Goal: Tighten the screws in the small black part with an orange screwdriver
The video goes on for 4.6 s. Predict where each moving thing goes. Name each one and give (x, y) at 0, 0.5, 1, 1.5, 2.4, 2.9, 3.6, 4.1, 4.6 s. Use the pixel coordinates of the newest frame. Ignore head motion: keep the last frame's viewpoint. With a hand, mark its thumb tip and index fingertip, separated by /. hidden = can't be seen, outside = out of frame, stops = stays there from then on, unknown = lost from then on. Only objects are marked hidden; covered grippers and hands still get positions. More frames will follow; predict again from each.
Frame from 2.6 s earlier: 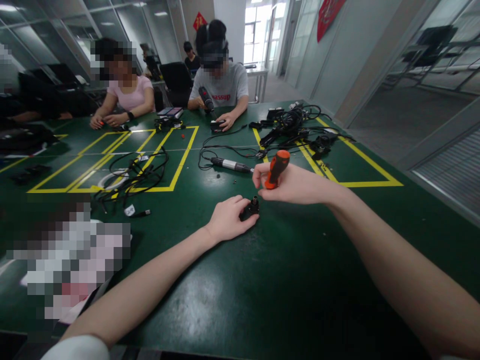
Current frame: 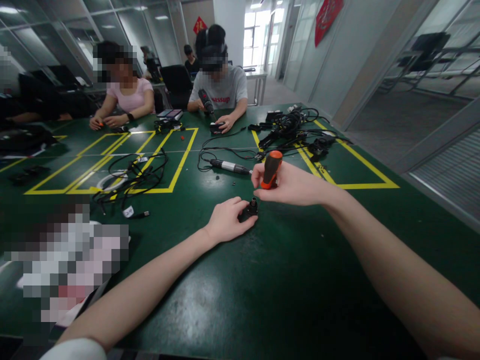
orange and black screwdriver: (271, 171) (272, 170) (270, 168) (279, 170) (277, 165) (278, 166) (281, 166) (277, 166) (276, 168)
left hand: (254, 218)/(243, 219) (255, 218)/(243, 219) (254, 218)/(243, 219) (254, 218)/(242, 219) (255, 217)/(244, 218) (255, 218)/(246, 218) (257, 219)/(249, 209) (253, 219)/(247, 213) (253, 218)/(253, 201)
right hand: (259, 196)/(259, 190) (252, 187)/(259, 183) (257, 190)/(246, 155) (257, 185)/(255, 171) (270, 146)/(279, 169) (270, 144)/(280, 169) (277, 139)/(279, 165) (271, 137)/(276, 169) (269, 145)/(275, 171)

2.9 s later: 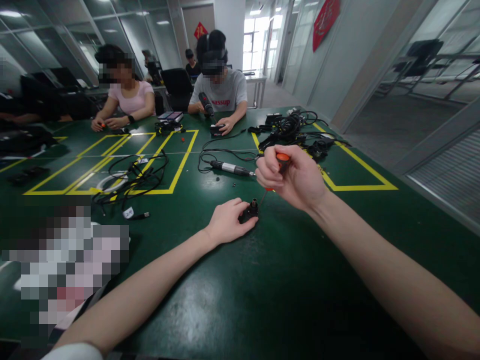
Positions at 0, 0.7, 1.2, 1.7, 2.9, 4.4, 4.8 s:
left hand: (256, 219)/(246, 219) (257, 220)/(250, 210) (253, 220)/(247, 214) (253, 220)/(253, 203) (255, 219)/(255, 199) (256, 219)/(254, 207) (255, 220)/(255, 207)

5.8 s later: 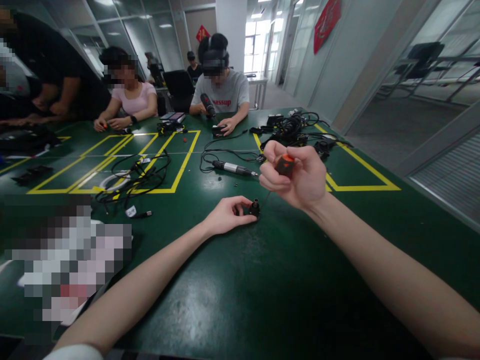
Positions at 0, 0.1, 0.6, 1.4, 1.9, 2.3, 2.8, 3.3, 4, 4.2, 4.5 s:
right hand: (280, 144)/(281, 166) (277, 149)/(279, 166) (279, 147)/(281, 171) (275, 145)/(277, 167) (266, 155)/(275, 168) (257, 167)/(267, 176) (263, 194)/(271, 190) (264, 198)/(266, 192) stops

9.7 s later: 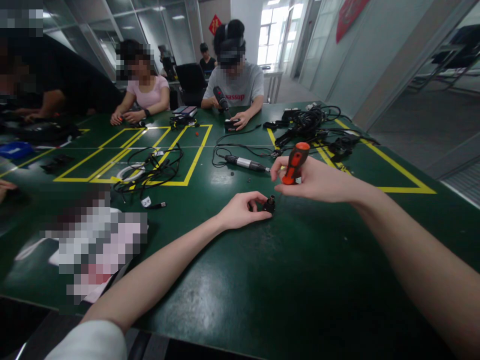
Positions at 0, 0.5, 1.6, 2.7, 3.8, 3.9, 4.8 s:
orange and black screwdriver: (295, 165) (296, 166) (314, 239) (317, 240) (317, 234) (321, 231) (314, 171)
small black part: (267, 206) (267, 205) (268, 216) (271, 218) (268, 201) (271, 207) (271, 212)
left hand: (273, 217)/(269, 206) (272, 216)/(270, 205) (271, 210)/(267, 217) (272, 215)/(267, 222) (275, 209)/(270, 204) (278, 214)/(272, 206) (278, 227)/(272, 213)
right hand: (277, 192)/(274, 184) (278, 192)/(276, 183) (273, 213)/(291, 225) (273, 218)/(289, 230) (289, 211)/(285, 210) (292, 207)/(284, 202) (277, 188)/(293, 217)

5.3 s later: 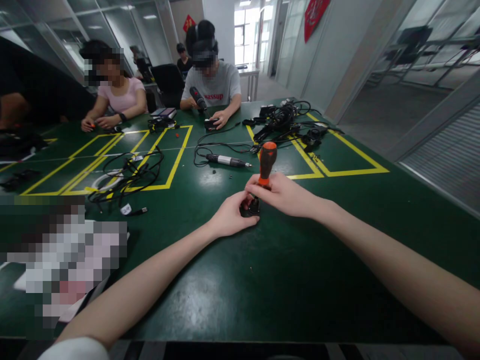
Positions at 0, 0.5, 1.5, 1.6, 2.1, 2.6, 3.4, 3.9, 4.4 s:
orange and black screwdriver: (265, 165) (266, 167) (268, 165) (273, 163) (268, 169) (258, 169) (257, 167) (256, 166) (251, 166)
left hand: (257, 219)/(253, 207) (258, 218)/(255, 204) (253, 209)/(251, 199) (257, 215)/(253, 201) (258, 212)/(258, 198) (260, 217)/(262, 206) (258, 218)/(265, 209) (244, 178)/(252, 164) (267, 158)/(248, 154)
right hand: (246, 188)/(250, 199) (253, 199)/(259, 197) (260, 204)/(255, 195) (260, 204)/(256, 193) (255, 208)/(260, 198) (254, 205)/(253, 195) (250, 200)/(253, 194) (252, 196)/(250, 198) (264, 215)/(249, 200)

